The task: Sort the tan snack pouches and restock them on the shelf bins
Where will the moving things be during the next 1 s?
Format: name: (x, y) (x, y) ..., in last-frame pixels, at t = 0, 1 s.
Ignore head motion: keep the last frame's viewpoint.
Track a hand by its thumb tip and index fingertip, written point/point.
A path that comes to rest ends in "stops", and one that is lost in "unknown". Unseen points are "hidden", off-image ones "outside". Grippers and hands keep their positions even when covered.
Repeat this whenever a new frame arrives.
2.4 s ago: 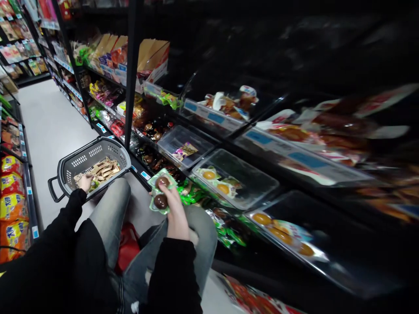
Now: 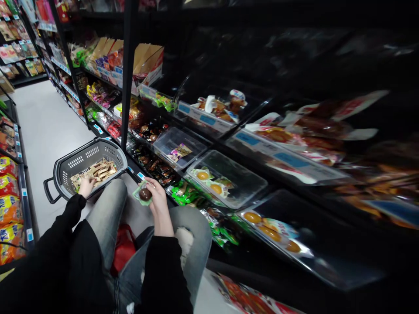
green braised egg packet: (144, 194) (136, 186)
left hand: (102, 176)/(101, 178) (126, 183)/(121, 188)
right hand: (145, 181)/(143, 178) (145, 186)/(147, 187)

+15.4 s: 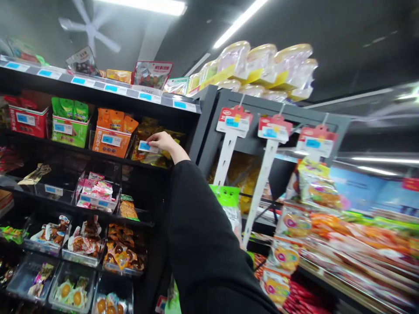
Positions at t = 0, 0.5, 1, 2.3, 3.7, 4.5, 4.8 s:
yellow snack pouch: hidden hidden hidden (63, 301) outside hidden hidden
right hand: (150, 143)/(147, 141) (146, 142)/(143, 140) outside outside outside outside outside

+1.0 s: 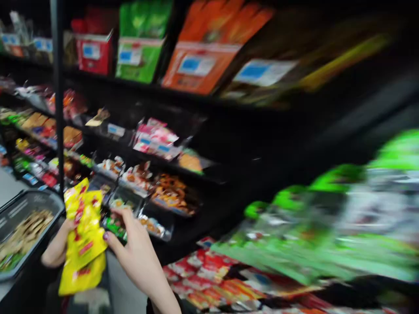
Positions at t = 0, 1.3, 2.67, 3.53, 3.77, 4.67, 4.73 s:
bunch of yellow snack pouches: hidden (91, 227) (81, 229) (92, 231) (94, 227) (85, 223) (84, 223)
yellow snack pouch: hidden (127, 206) (107, 221) hidden hidden (139, 225) (138, 224)
right hand: (108, 234)/(110, 217) (133, 218)/(119, 215) (115, 228)/(100, 230) (98, 236)/(105, 230) (92, 238)/(100, 231) (130, 226)/(128, 224) (129, 225)/(128, 221)

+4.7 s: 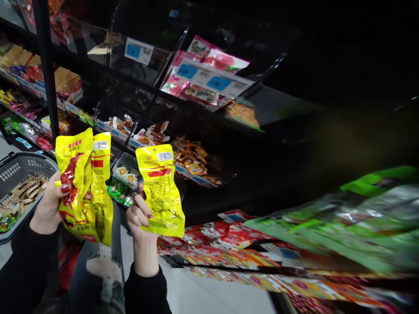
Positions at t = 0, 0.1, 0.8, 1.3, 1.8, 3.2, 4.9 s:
bunch of yellow snack pouches: (83, 186) (82, 185) (81, 194) (92, 189) (101, 186) (105, 191) (86, 187)
yellow snack pouch: (161, 190) (159, 189) (148, 185) (125, 176) (131, 176) hidden (151, 181)
left hand: (75, 183)/(76, 163) (74, 181)/(77, 160) (66, 192)/(83, 165) (83, 191)/(84, 167) (100, 186)/(92, 169) (97, 194)/(99, 177) (76, 173)/(79, 164)
right hand: (146, 192)/(145, 189) (144, 190)/(145, 185) (134, 188)/(120, 183) (122, 182)/(111, 177) (109, 197)/(112, 183) (111, 188)/(114, 177) (145, 181)/(141, 190)

